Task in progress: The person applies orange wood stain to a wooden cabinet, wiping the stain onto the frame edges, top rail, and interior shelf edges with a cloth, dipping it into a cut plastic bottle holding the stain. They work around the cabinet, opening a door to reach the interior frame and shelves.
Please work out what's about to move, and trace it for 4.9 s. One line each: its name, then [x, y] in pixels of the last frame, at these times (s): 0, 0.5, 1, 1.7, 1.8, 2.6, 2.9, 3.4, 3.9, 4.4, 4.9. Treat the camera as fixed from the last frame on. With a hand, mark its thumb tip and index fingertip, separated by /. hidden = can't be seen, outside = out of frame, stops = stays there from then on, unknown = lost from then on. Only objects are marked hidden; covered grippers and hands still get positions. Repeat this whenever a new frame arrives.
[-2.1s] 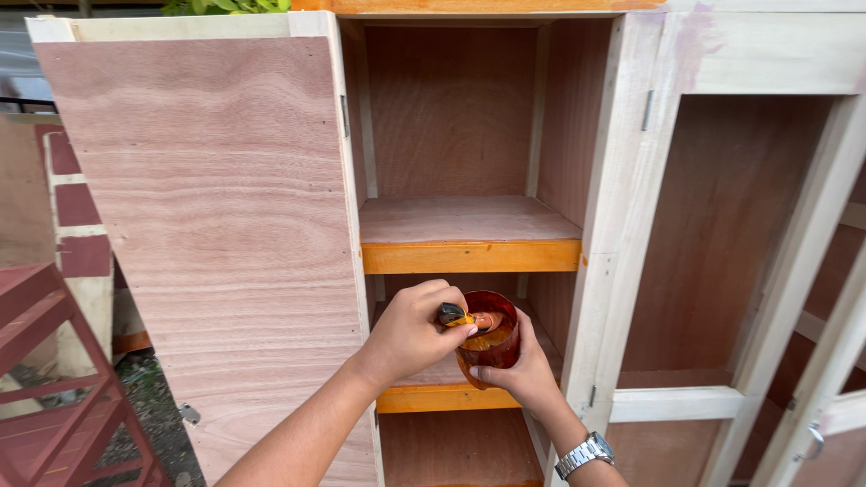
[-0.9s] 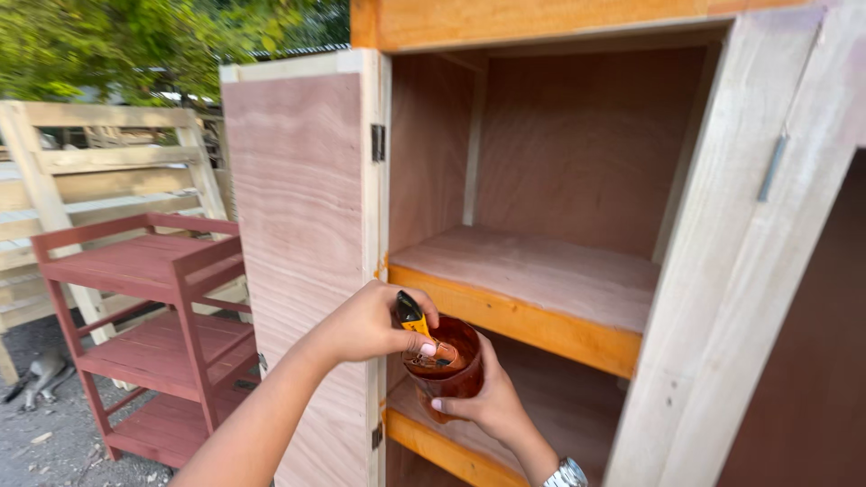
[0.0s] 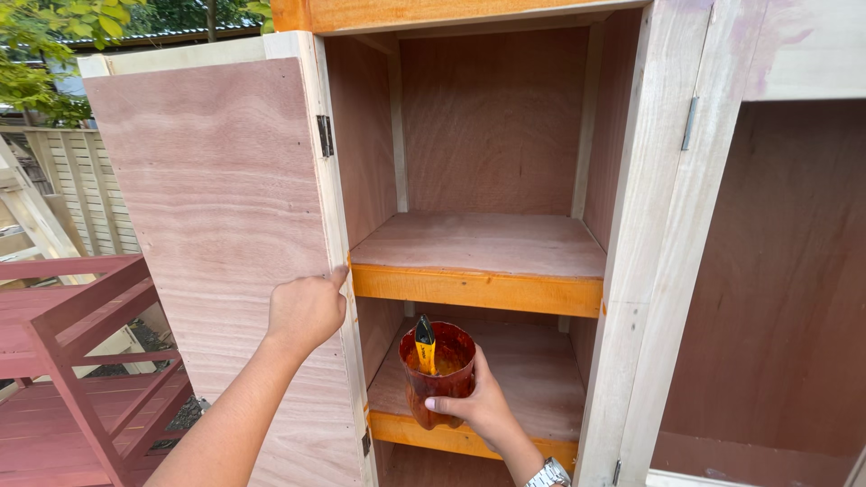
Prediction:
cut plastic bottle of stain: [438, 373] [437, 369] [431, 369] [466, 382] [466, 380] [447, 366] [419, 352] [420, 291] [421, 221] [438, 231] [439, 239]
cloth-wrapped brush with yellow and black handle: [426, 350] [426, 346] [414, 370] [454, 389] [454, 387] [392, 328] [363, 318] [358, 198] [358, 131] [359, 100] [355, 96]
left hand: [331, 294]/[344, 270] [333, 316]/[349, 295] [402, 377]/[418, 341] [453, 408]/[443, 388] [455, 403]/[447, 387] [400, 323]/[391, 325] [371, 317]/[362, 314] [371, 216]/[363, 197] [366, 158]/[368, 149] [386, 123]/[382, 117] [383, 119]/[379, 116]
right hand: [427, 403]/[453, 340] [425, 399]/[453, 338] [418, 411]/[444, 337] [443, 420]/[465, 342] [443, 417]/[467, 341] [436, 393]/[452, 335] [412, 377]/[426, 315] [422, 303]/[422, 270] [419, 222]/[424, 201] [437, 232]/[437, 209] [438, 245]/[437, 218]

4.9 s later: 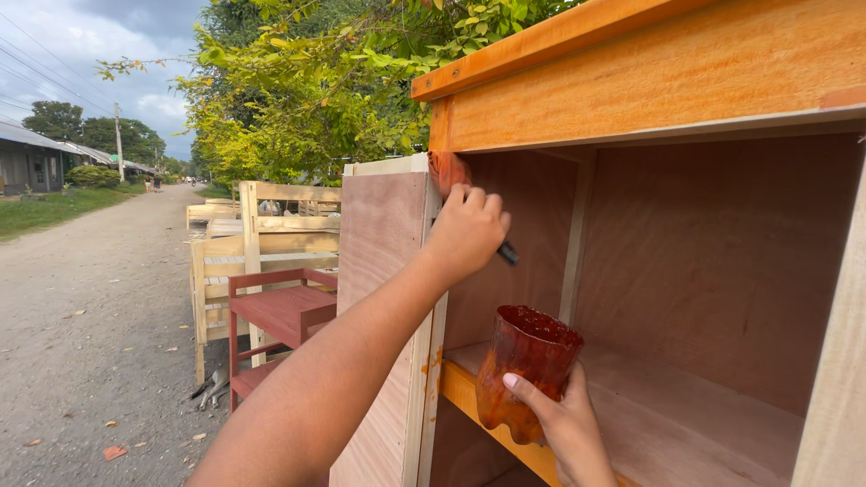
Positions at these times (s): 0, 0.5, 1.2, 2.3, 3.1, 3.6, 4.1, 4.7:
cut plastic bottle of stain: [528, 372] [529, 369] [532, 370] [533, 314] [537, 333] [541, 333] stops
cloth-wrapped brush with yellow and black handle: [468, 206] [471, 201] [476, 194] [474, 195] [477, 179] [433, 189] [447, 220] [465, 186]
left hand: [492, 229]/[489, 226] [488, 222]/[486, 220] [498, 210]/[499, 208] [479, 210]/[489, 201] [498, 190]/[496, 181] [445, 186]/[429, 186] [458, 225]/[455, 224] [479, 193]/[474, 193]
right hand: [512, 379]/[544, 347] [512, 371]/[545, 343] [521, 372]/[551, 351] [514, 324]/[552, 287] [520, 345]/[554, 305] [523, 347]/[556, 306] stops

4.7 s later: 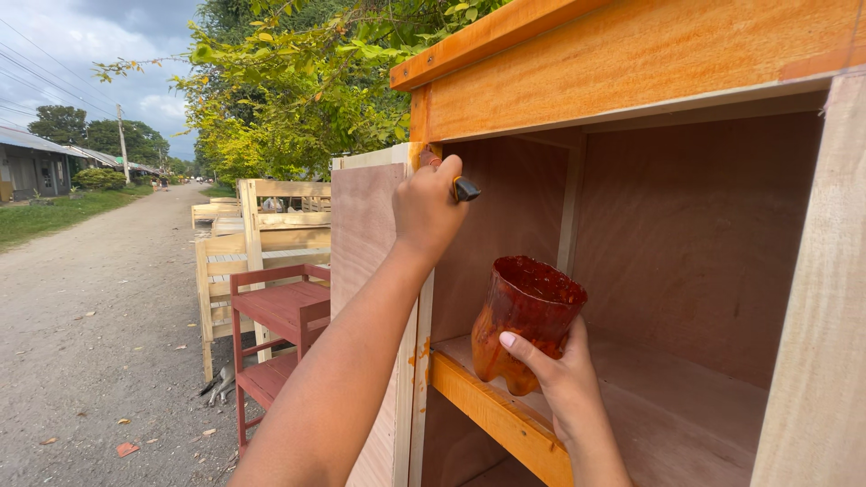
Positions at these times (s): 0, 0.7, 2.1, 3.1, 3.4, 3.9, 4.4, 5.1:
cut plastic bottle of stain: [526, 322] [545, 321] [529, 336] [514, 346] [490, 359] [530, 357] [536, 356] [527, 416]
cloth-wrapped brush with yellow and black handle: [444, 176] [443, 257] [436, 336] [439, 280] [428, 409] [437, 287] [438, 279] [432, 299]
left hand: [458, 182]/[453, 182] [457, 261]/[458, 260] [445, 344]/[445, 344] [447, 296]/[445, 292] [428, 422]/[436, 414] [449, 297]/[447, 300] [448, 286]/[447, 290] [441, 316]/[439, 308]
right hand: [508, 337]/[542, 296] [522, 331]/[562, 297] [509, 345]/[542, 313] [496, 355]/[527, 324] [475, 366]/[509, 328] [507, 370]/[551, 333] [514, 371]/[554, 333] [503, 454]/[554, 392]

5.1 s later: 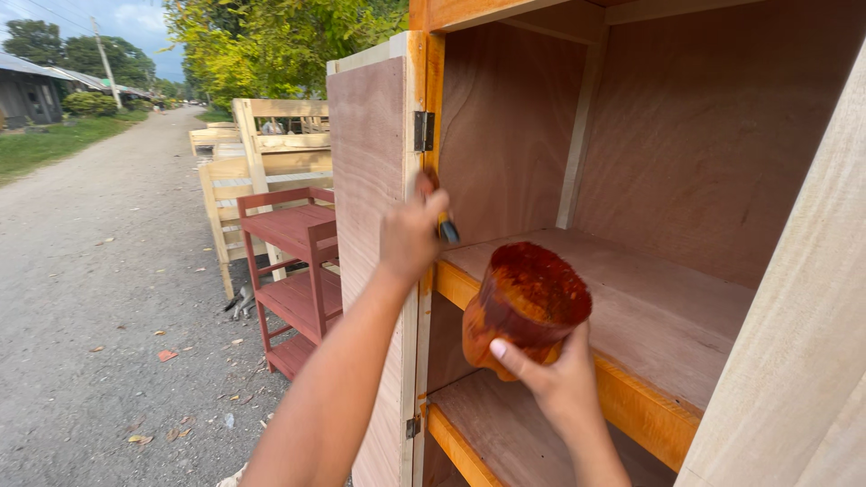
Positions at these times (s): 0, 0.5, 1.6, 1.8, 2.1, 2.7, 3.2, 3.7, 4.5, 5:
cut plastic bottle of stain: [524, 311] [511, 373] [516, 398] [515, 395] [521, 402] [533, 403] [546, 406] [539, 412] [531, 416] [527, 402]
cloth-wrapped brush with yellow and black handle: [434, 206] [430, 336] [416, 348] [417, 360] [427, 320] [427, 304] [421, 292] [419, 309] [413, 322] [423, 315]
left hand: [443, 223]/[441, 214] [433, 340]/[436, 341] [393, 347]/[427, 350] [425, 385]/[424, 367] [429, 336]/[405, 333] [434, 317]/[451, 334] [426, 313]/[436, 328] [428, 332]/[412, 335] [415, 351]/[409, 348] [423, 350]/[413, 343]
right hand: [499, 342]/[550, 290] [483, 400]/[537, 361] [482, 420]/[547, 384] [485, 421]/[546, 379] [492, 434]/[549, 383] [503, 430]/[557, 382] [519, 435]/[569, 387] [513, 444]/[563, 390] [510, 446]/[550, 390] [506, 431]/[549, 375]

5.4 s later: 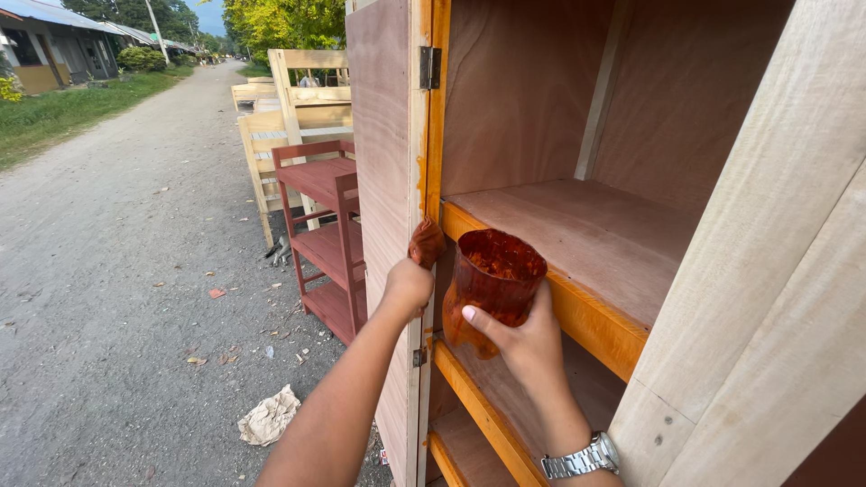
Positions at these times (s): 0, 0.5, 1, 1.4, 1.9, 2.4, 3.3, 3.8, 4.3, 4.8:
cut plastic bottle of stain: [491, 291] [494, 307] [493, 314] [500, 321] [505, 350] [487, 361] [498, 355] [505, 356] [507, 356] [490, 383]
cloth-wrapped brush with yellow and black handle: [422, 254] [422, 232] [417, 263] [419, 203] [420, 296] [435, 296] [426, 322] [425, 274] [418, 258] [420, 361]
left hand: [425, 279]/[430, 281] [423, 259]/[420, 261] [417, 289]/[420, 283] [421, 237]/[418, 235] [424, 301]/[418, 312] [435, 295]/[439, 304] [423, 335]/[425, 350] [425, 291]/[429, 301] [411, 281]/[413, 294] [422, 369]/[422, 381]
right hand: [468, 314]/[516, 276] [472, 331]/[513, 290] [470, 336]/[511, 294] [476, 341]/[518, 301] [479, 372]/[520, 332] [466, 376]/[503, 348] [475, 369]/[514, 344] [481, 371]/[522, 341] [481, 374]/[522, 346] [466, 396]/[507, 376]

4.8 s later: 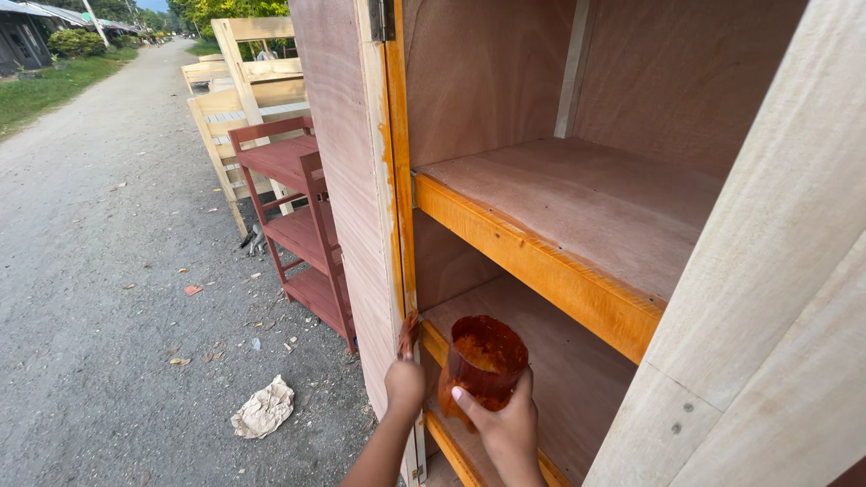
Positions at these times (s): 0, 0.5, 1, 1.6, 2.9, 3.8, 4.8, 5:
cut plastic bottle of stain: [482, 368] [489, 364] [491, 365] [490, 369] [513, 342] [501, 324] stops
cloth-wrapped brush with yellow and black handle: [407, 345] [413, 346] [409, 348] [408, 353] [433, 363] [421, 272] [459, 334] [450, 336]
left hand: [410, 354]/[412, 366] [415, 354]/[413, 369] [409, 361]/[410, 378] [408, 374]/[398, 387] [445, 361]/[448, 370] [428, 301]/[421, 302] [418, 359]/[414, 366] [408, 337]/[405, 341]
right hand: [457, 386]/[499, 358] [464, 388]/[507, 362] [467, 396]/[509, 366] [463, 393]/[504, 363] [474, 366]/[535, 345] [479, 380]/[545, 368] [465, 353]/[467, 348] [467, 348]/[470, 343]

